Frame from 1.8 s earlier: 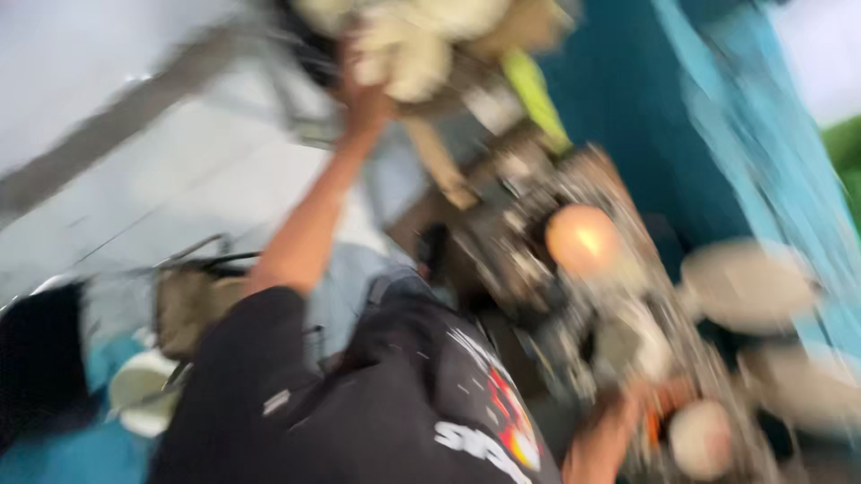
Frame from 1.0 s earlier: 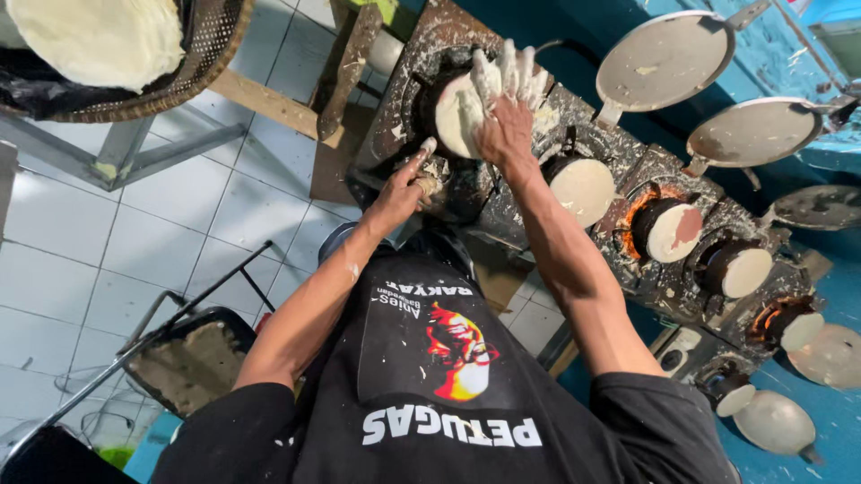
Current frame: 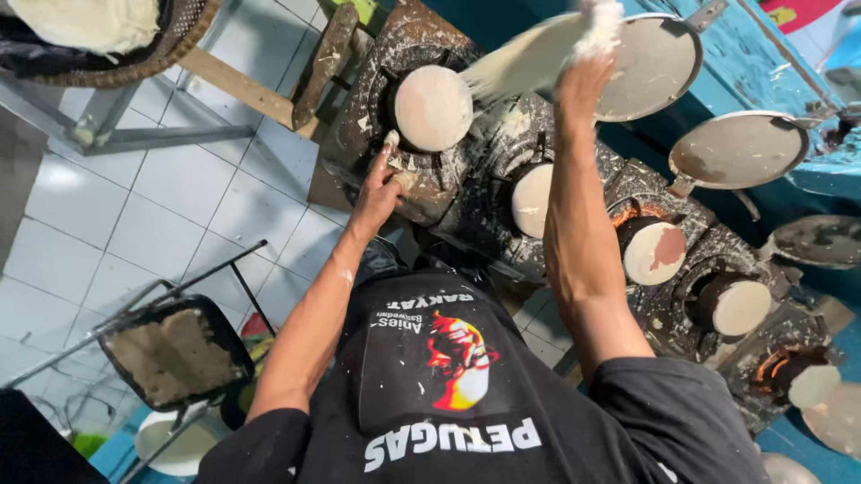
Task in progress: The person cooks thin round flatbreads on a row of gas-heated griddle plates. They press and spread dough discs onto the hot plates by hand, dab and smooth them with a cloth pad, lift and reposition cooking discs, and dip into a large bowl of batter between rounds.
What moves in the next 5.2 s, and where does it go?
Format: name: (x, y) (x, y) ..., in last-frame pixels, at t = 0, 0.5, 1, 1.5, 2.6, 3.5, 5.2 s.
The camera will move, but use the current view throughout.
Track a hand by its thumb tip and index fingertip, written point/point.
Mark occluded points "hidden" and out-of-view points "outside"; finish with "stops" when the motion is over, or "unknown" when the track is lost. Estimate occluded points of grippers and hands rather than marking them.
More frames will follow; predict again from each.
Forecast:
lump of sticky white dough: (545, 51) (502, 86) (568, 218) (578, 224) outside hidden outside
left hand: (404, 175)/(391, 135) (424, 214)/(414, 188) (478, 264)/(480, 238) (419, 341)/(413, 326) outside outside outside
right hand: (571, 14)/(541, 6) (541, 42)/(507, 36) (571, 189)/(545, 187) (576, 219)/(564, 200) outside outside outside

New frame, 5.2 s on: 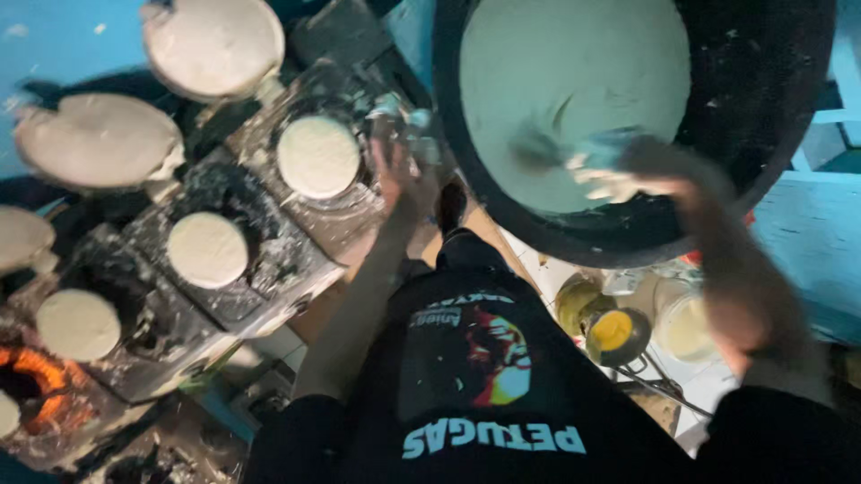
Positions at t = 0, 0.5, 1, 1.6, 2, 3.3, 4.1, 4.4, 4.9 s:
lump of sticky white dough: (592, 164) (610, 136) (623, 115) (502, 132) (305, 143) (322, 135) (374, 126) (368, 218) (341, 270)
stack of thin round flatbreads: (319, 156) (319, 156) (313, 155) (138, 205) (202, 251) (206, 251) (209, 253) (213, 251) (196, 243)
left hand: (419, 152)/(406, 130) (364, 143)/(308, 108) (358, 152)/(308, 145) (174, 235)/(155, 231) (238, 276)/(224, 265) (259, 274)/(229, 261) (268, 273)/(225, 264) (273, 271)/(230, 258) (213, 262)/(190, 252)
right hand: (592, 167)/(576, 163) (790, 58)/(763, 43) (648, 77)/(630, 71) (509, 97)/(471, 111) (303, 181)/(287, 161) (300, 151)/(301, 119) (390, 71)/(358, 84) (388, 184)/(357, 203) (339, 245)/(318, 257)

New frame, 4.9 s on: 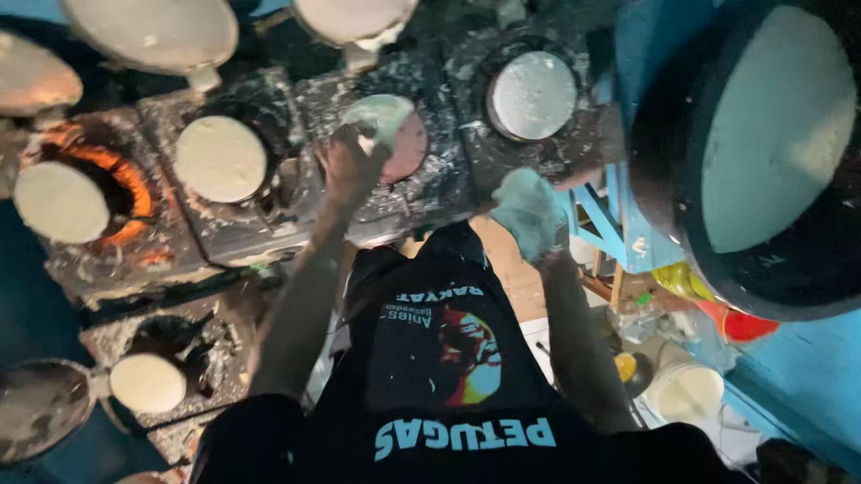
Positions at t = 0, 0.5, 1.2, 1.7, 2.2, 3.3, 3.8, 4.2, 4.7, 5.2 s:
lump of sticky white dough: (527, 208) (366, 117) (373, 121) (386, 113) (436, 83) (274, 137) (231, 153) (215, 129) (233, 126) (216, 153)
stack of thin round flatbreads: (377, 124) (190, 120) (215, 152) (216, 150) (218, 151) (28, 379) (135, 384) (144, 379) (142, 384) (111, 382)
left hand: (376, 150)/(356, 130) (218, 143)/(210, 125) (227, 196)/(226, 157) (223, 198)/(222, 164) (216, 197)/(218, 170) (67, 395)/(49, 387) (184, 383)/(166, 376) (213, 374)/(176, 368) (186, 382)/(143, 383) (153, 350)/(109, 343)
right hand: (539, 184)/(507, 188) (352, 132)/(347, 121) (346, 154)/(350, 130) (359, 141)/(367, 118) (482, 30)/(436, 57) (262, 132)/(251, 134) (248, 195)/(222, 178) (210, 162)/(198, 132) (225, 145)/(224, 113) (213, 154)/(217, 125)

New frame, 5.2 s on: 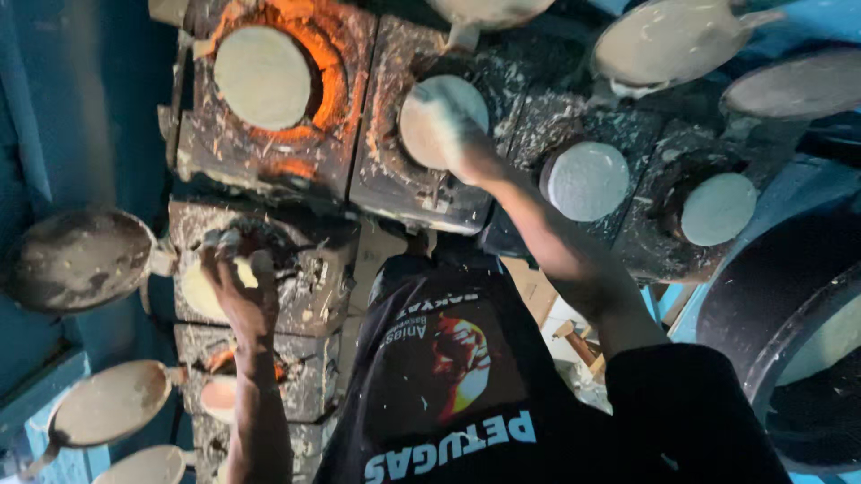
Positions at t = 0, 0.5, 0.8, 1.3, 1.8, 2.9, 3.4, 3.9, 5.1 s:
lump of sticky white dough: (444, 118) (519, 107) (558, 125) (431, 106) (264, 63) (261, 43) (250, 37) (320, 12) (240, 249)
stack of thin round flatbreads: (219, 282) (221, 288) (194, 257) (146, 202) (235, 270) (242, 264) (240, 267) (245, 268) (227, 379)
left hand: (264, 265)/(227, 240) (299, 145)/(274, 102) (274, 106)/(267, 81) (159, 234)/(149, 226) (261, 301)/(239, 286) (275, 290)/(247, 278) (282, 298)/(247, 284) (281, 298)/(249, 284) (262, 396)/(236, 397)
right hand: (451, 123)/(453, 90) (533, 107)/(538, 61) (577, 102)/(532, 107) (427, 51)/(399, 65) (244, 104)/(267, 86) (247, 78)/(249, 31) (226, 56)/(238, 7) outside (264, 273)/(257, 262)

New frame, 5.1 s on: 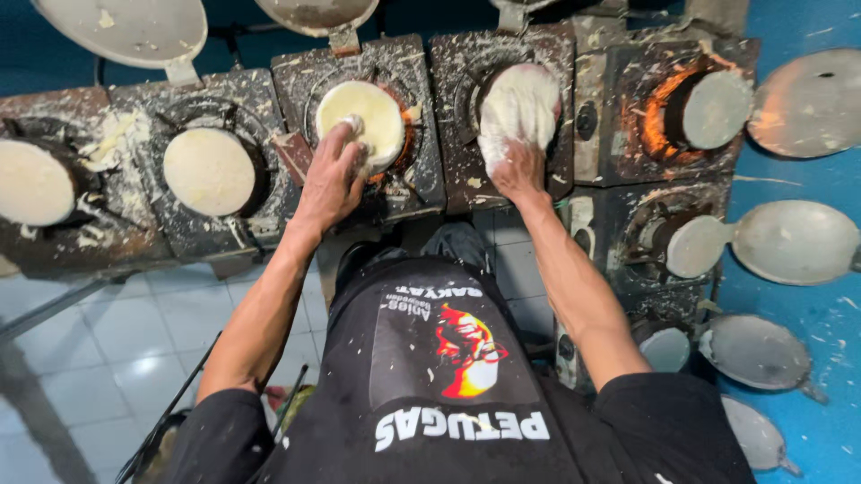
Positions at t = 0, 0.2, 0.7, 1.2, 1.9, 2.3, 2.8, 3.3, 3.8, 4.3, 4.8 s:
lump of sticky white dough: (519, 110) (531, 92) (532, 103) (455, 107) (567, 115) (396, 145) (377, 134) (359, 138) (348, 120) (280, 153) (351, 60)
stack of thin round flatbreads: (359, 125) (361, 126) (359, 124) (348, 127) (285, 103) (153, 121) (213, 163) stops
left hand: (363, 177)/(361, 149) (371, 182)/(365, 147) (365, 175)/(363, 139) (353, 199)/(349, 147) (267, 123)/(260, 111) (173, 160)/(153, 143) (239, 214)/(224, 187) (254, 207)/(232, 184) (246, 211)/(227, 190) (243, 209)/(222, 187) (253, 215)/(227, 181)
right hand: (497, 139)/(497, 126) (527, 102)/(528, 103) (513, 101)/(519, 96) (436, 117)/(441, 113) (611, 76)/(581, 64) (384, 164)/(377, 142) (368, 168)/(363, 136) (326, 180)/(320, 147) (327, 143)/(321, 103) (264, 167)/(257, 128) (374, 13)/(333, 38)

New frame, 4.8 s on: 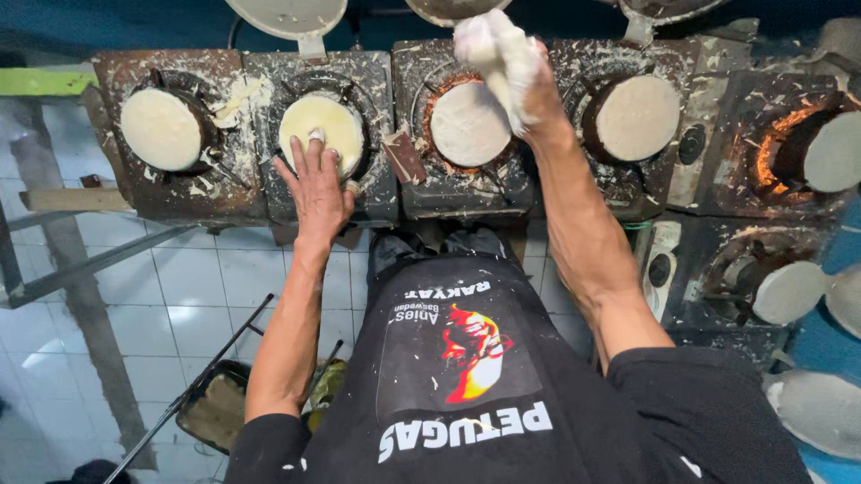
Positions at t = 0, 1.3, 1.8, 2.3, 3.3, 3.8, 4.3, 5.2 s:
lump of sticky white dough: (495, 56) (406, 191) (420, 197) (414, 209) (382, 218) (398, 164) (332, 142) (299, 149)
stack of thin round flatbreads: (320, 134) (72, 108) (151, 115) (149, 121) (160, 122) (160, 122) (161, 119) (167, 123)
left hand: (348, 190)/(333, 155) (60, 116)/(34, 102) (165, 151)/(156, 131) (223, 119)/(175, 66) (161, 162)/(140, 124) (204, 178)/(170, 144) (194, 163)/(173, 146) (186, 166)/(176, 146)
right hand: (533, 14)/(481, 33) (420, 149)/(390, 159) (433, 159)/(408, 166) (423, 174)/(403, 180) (417, 191)/(374, 182) (397, 144)/(381, 141) (318, 165)/(312, 131) (276, 173)/(270, 131)

